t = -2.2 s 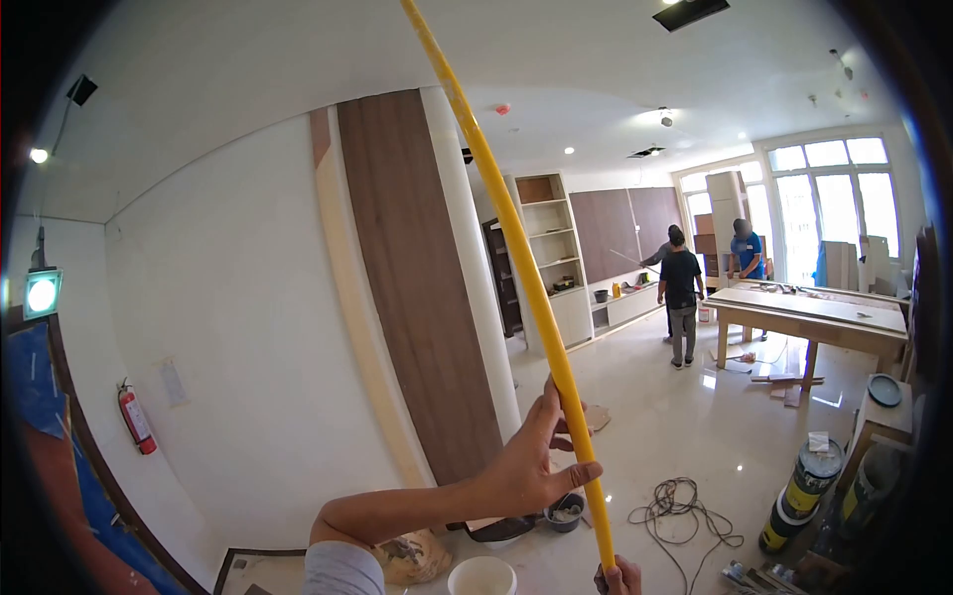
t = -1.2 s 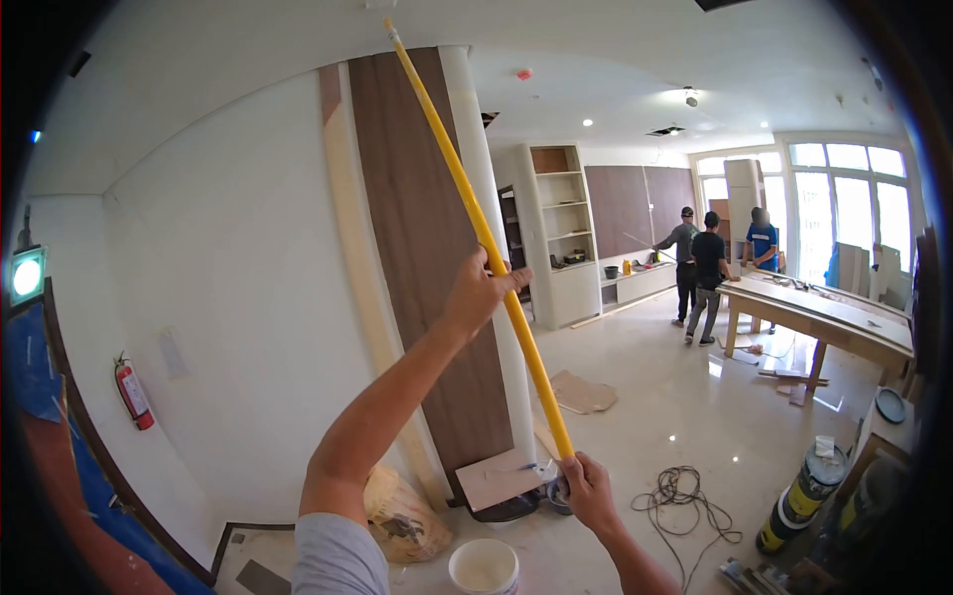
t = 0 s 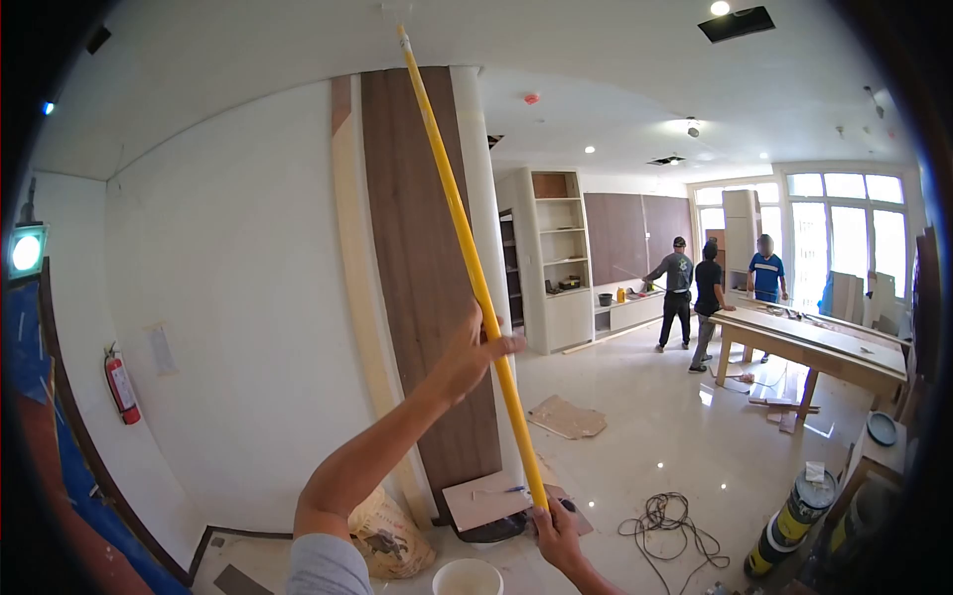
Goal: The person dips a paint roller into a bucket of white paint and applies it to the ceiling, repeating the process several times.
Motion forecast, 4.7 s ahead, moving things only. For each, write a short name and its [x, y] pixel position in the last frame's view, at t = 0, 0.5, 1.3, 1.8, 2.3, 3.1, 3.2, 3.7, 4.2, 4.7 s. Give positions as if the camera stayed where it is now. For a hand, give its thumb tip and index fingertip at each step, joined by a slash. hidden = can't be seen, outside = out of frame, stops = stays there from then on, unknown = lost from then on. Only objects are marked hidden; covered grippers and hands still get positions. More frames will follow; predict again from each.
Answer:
paint roller on yellow extension pole: [474, 268] [516, 264] [537, 276] [498, 289] [453, 273] [422, 261] [424, 265] [457, 265] [533, 265] [581, 286]
left hand: [522, 341]/[500, 311] [598, 502]/[542, 380] [630, 574]/[571, 425] [571, 451]/[533, 365] [482, 295]/[472, 290] [428, 229]/[426, 238] [433, 237]/[431, 246] [498, 367]/[484, 321] [604, 533]/[556, 391] [646, 562]/[606, 418]
right hand: [535, 508]/[537, 517] [578, 591]/[576, 594] outside [572, 584]/[568, 590] [516, 489]/[518, 503] [464, 405]/[464, 423] [469, 415]/[470, 434] [529, 529]/[528, 542] outside outside

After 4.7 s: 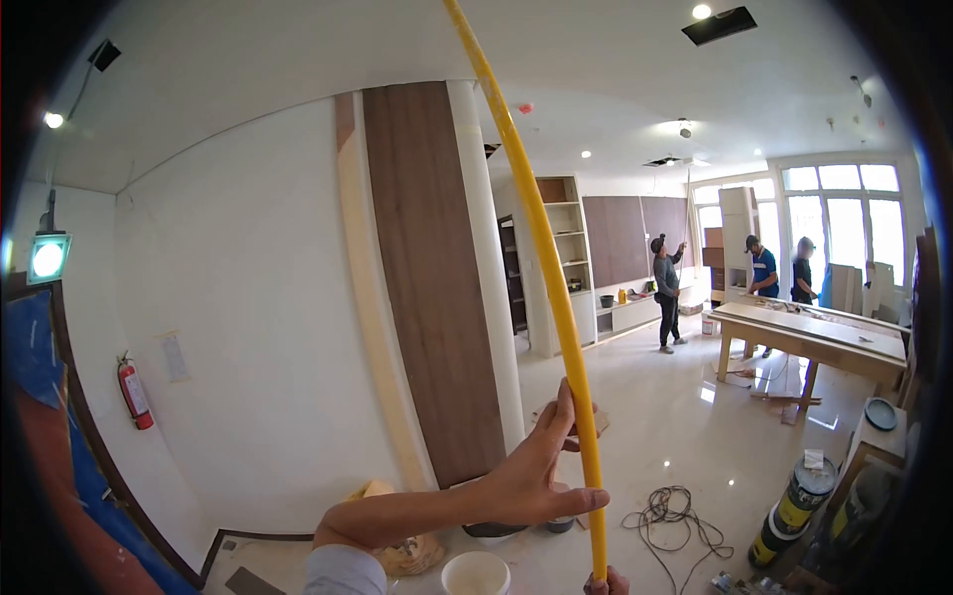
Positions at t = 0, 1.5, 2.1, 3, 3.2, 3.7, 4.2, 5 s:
paint roller on yellow extension pole: [554, 280] [482, 259] [497, 253] [628, 264] [640, 270] [628, 271] [585, 263] [518, 252]
left hand: [609, 494]/[569, 376] [492, 240]/[488, 245] [528, 290]/[519, 282] [687, 465]/[642, 358] [702, 472]/[656, 365] [689, 434]/[643, 344] [636, 364]/[602, 310] [528, 239]/[524, 243]
right hand: [597, 578]/[592, 585] [530, 383]/[530, 401] [560, 435]/[557, 449] [657, 544]/[646, 555] [669, 549]/[656, 561] [669, 532]/[659, 549] [646, 489]/[640, 508] [575, 394]/[576, 411]

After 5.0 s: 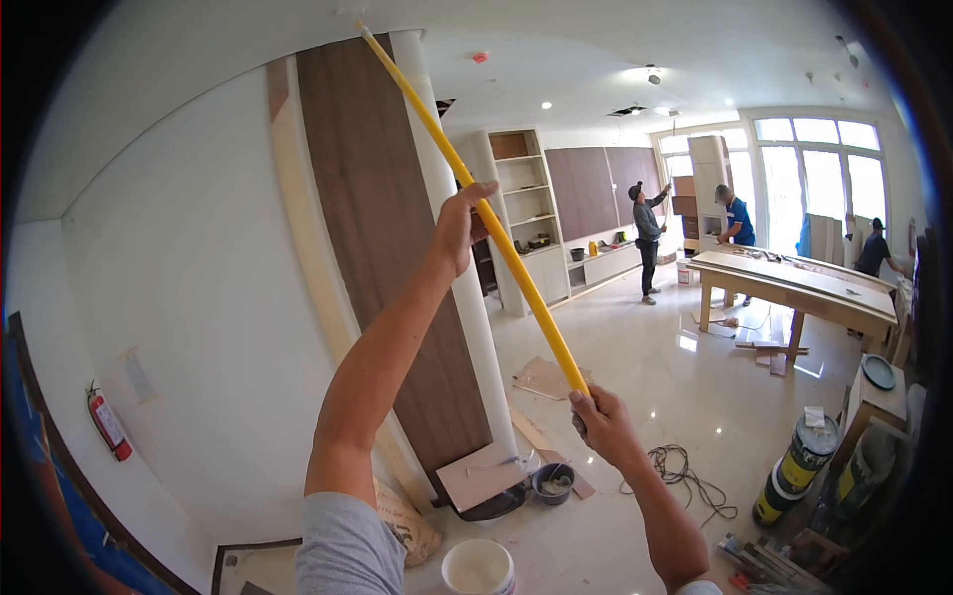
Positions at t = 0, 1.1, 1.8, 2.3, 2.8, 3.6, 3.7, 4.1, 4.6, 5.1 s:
paint roller on yellow extension pole: [479, 202] [439, 202] [550, 202] [604, 232] [432, 456] [416, 557] [410, 560] [386, 581] outside outside
left hand: [492, 184]/[487, 191] [459, 201]/[458, 208] [667, 507]/[591, 347] [695, 550]/[652, 387] [486, 546]/[490, 496] [421, 564]/[431, 572] [409, 561]/[420, 570] [369, 564]/[377, 572] [336, 578]/[345, 584] [336, 578]/[343, 580]
right hand: [574, 392]/[576, 412] [538, 403]/[538, 420] [632, 563]/[624, 573] [649, 593]/outside outside outside outside outside outside [589, 587]/outside

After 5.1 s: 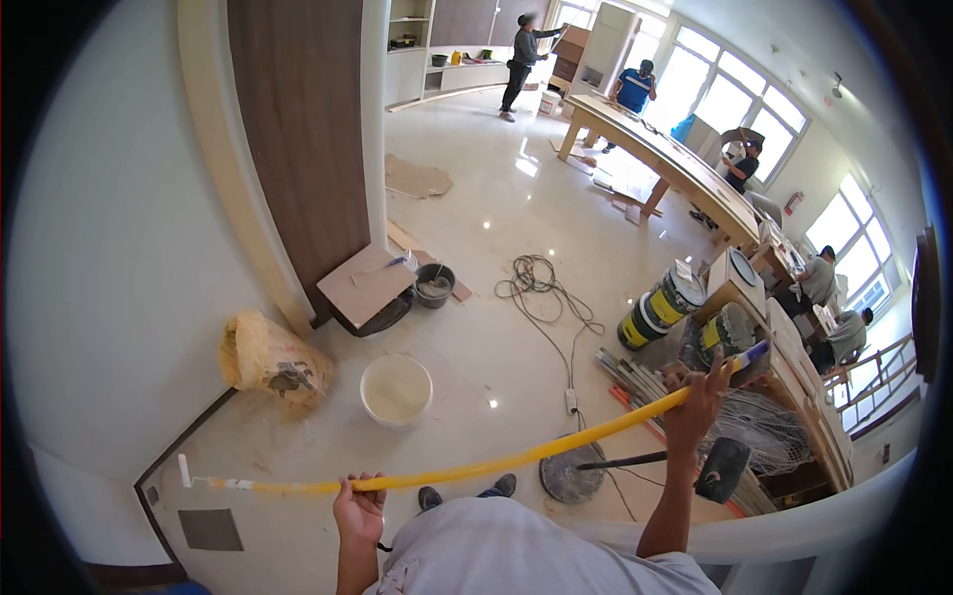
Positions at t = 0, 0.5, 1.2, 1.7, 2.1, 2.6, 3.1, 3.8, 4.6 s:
paint roller on yellow extension pole: [454, 473] [499, 442] [535, 392] [522, 401] [523, 409] [527, 417] [536, 419] stops
left hand: [340, 478]/[353, 477] [450, 435]/[464, 434] [519, 385]/[531, 389] [477, 398]/[484, 398] [479, 403]/[486, 402] [476, 408]/[483, 407] [488, 410]/[494, 410] [480, 411]/[485, 411] [478, 407]/[486, 410]
right hand: [677, 377]/[692, 383] [816, 335]/[819, 340] [851, 314]/[867, 337] [698, 373]/[702, 370] [704, 387]/[707, 388] [693, 402]/[697, 398] [706, 404]/[707, 402] [703, 407]/[706, 409] [713, 409]/[716, 411]

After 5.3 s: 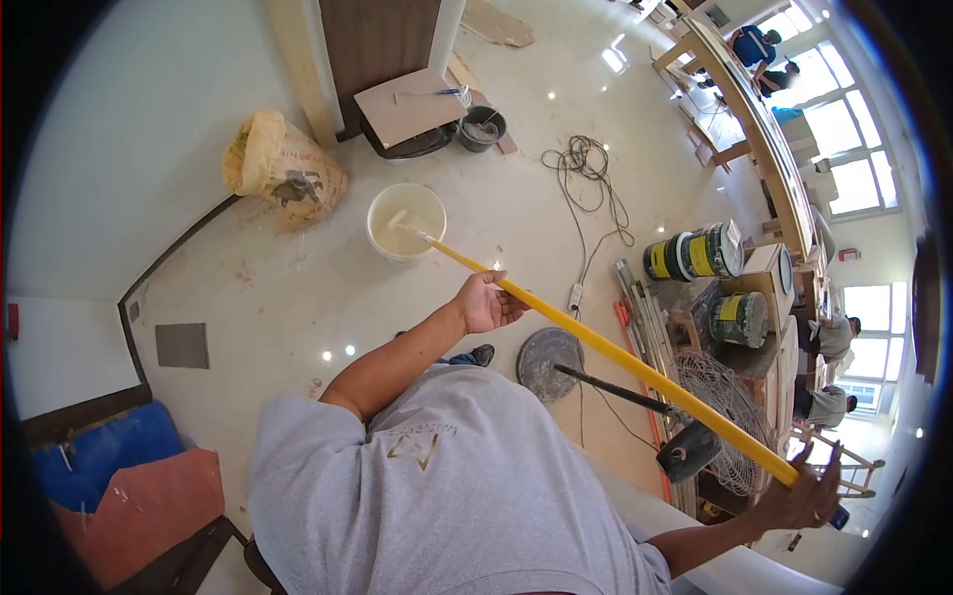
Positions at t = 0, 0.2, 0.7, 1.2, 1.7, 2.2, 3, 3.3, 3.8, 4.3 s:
paint roller on yellow extension pole: [566, 321] [575, 335] [625, 363] [629, 367] [617, 340] [642, 319] [655, 300] [650, 378] [532, 326] [467, 361]
left hand: [505, 272]/[523, 289] [503, 280]/[522, 292] [512, 291]/[526, 303] [519, 297]/[530, 310] [529, 297]/[539, 311] [542, 279]/[551, 293] [542, 251]/[547, 261] [522, 248]/[527, 258] [486, 263]/[489, 277] [446, 267]/[448, 279]
right hand: [816, 448]/[810, 467] [851, 481]/[841, 503] [849, 474]/[844, 487] [843, 470]/[838, 482] [844, 445]/[840, 460] [832, 409]/[828, 425] [828, 403]/[825, 426] [799, 459]/[794, 489] [683, 594]/outside outside

